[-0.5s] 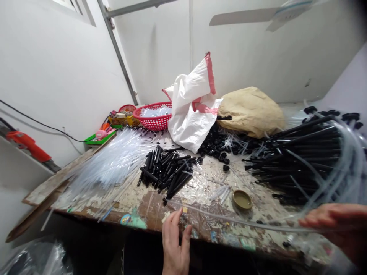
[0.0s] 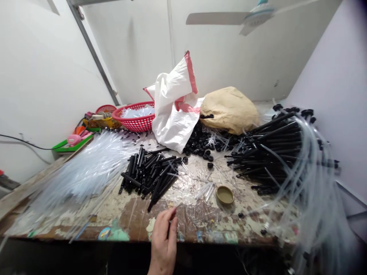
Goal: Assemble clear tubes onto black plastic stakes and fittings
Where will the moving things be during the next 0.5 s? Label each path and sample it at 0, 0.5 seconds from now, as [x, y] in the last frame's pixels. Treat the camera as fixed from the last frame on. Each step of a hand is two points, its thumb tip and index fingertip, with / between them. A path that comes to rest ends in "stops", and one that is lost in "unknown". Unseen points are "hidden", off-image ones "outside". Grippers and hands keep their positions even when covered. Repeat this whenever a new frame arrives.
long clear tube: [174, 211] [175, 192]
left hand: [174, 221]/[176, 210] [175, 197]/[176, 192]

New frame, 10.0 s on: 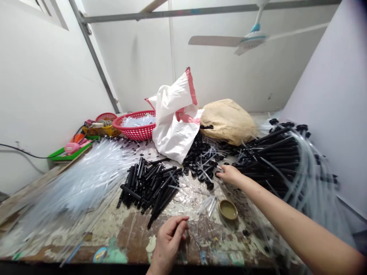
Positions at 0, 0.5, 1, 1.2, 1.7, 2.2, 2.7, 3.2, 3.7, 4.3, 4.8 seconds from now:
long clear tube: hidden hidden [194, 224] [229, 221] [226, 230] [239, 210] [237, 207] [238, 213] [241, 215] [246, 219] [241, 225]
round black fitting: [218, 173] [206, 180] [175, 216] [177, 219] [181, 225] [184, 226] [184, 221] [185, 224] [186, 229] [186, 226] [185, 225]
left hand: [184, 224]/[188, 221] [182, 221]/[185, 213] [178, 220]/[176, 205] [183, 223]/[181, 208] [188, 229]/[186, 216] [190, 231]/[189, 214] [189, 229]/[188, 212] [191, 231]/[188, 214] [194, 236]/[192, 218] [191, 231]/[190, 214] [190, 230]/[189, 215]
right hand: [216, 173]/[219, 173] [205, 186]/[201, 180] [196, 226]/[193, 208] [232, 218]/[224, 219] [228, 236]/[223, 233] [247, 217]/[237, 212] [239, 210]/[236, 214] [241, 214]/[237, 216] [243, 218]/[240, 217] [248, 222]/[244, 222] [245, 228]/[242, 227]

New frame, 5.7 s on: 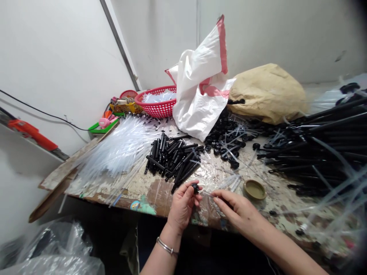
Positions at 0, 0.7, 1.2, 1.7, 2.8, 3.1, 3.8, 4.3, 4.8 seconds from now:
long clear tube: [212, 196] [209, 194] [207, 196] [207, 198] [207, 214] [207, 216] [209, 217] [216, 229] [219, 237]
round black fitting: [196, 189] [196, 188] [198, 190] [200, 192] [195, 188] [197, 189] [198, 189] [203, 191] [203, 194]
short clear tube: hidden hidden hidden hidden hidden [248, 158] [279, 154] [254, 181] [254, 184]
left hand: [193, 187]/[197, 182] [195, 189]/[197, 183] [199, 191]/[199, 185] [202, 193]/[203, 187] [196, 188]/[196, 181] [198, 189]/[198, 182] [200, 190]/[199, 181] [205, 196]/[203, 186] [208, 201]/[204, 188]
right hand: [216, 199]/[209, 200] [213, 198]/[206, 199] [211, 200]/[208, 207] [210, 200]/[209, 209] [244, 160]/[241, 162] [248, 154]/[249, 157] [286, 135]/[279, 138] [259, 179]/[255, 183] [264, 183]/[261, 189]

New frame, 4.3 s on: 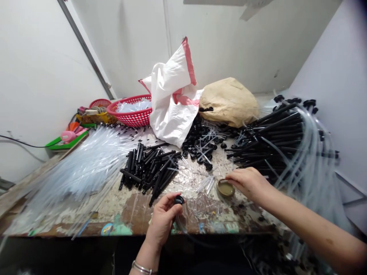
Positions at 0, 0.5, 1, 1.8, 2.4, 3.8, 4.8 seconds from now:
long clear tube: [192, 237] [195, 244] hidden hidden hidden [197, 215] [211, 219]
round black fitting: [179, 200] [180, 203] [181, 207] [182, 210] [177, 204] [176, 203] [177, 200]
short clear tube: [224, 182] [224, 184] [188, 203] [182, 202] [163, 200] [150, 198] [153, 201]
black plastic stake: hidden hidden hidden hidden hidden [158, 188] [212, 186]
left hand: [181, 205]/[179, 194] [184, 210]/[180, 197] [186, 216]/[182, 200] [187, 219]/[184, 203] [181, 210]/[179, 199] [179, 207]/[179, 197] [178, 204]/[177, 195]
right hand: [227, 179]/[225, 183] [231, 182]/[230, 188] [192, 200]/[191, 203] [186, 204]/[187, 209] [181, 191]/[175, 189] [159, 168]/[161, 169] [207, 180]/[202, 177]

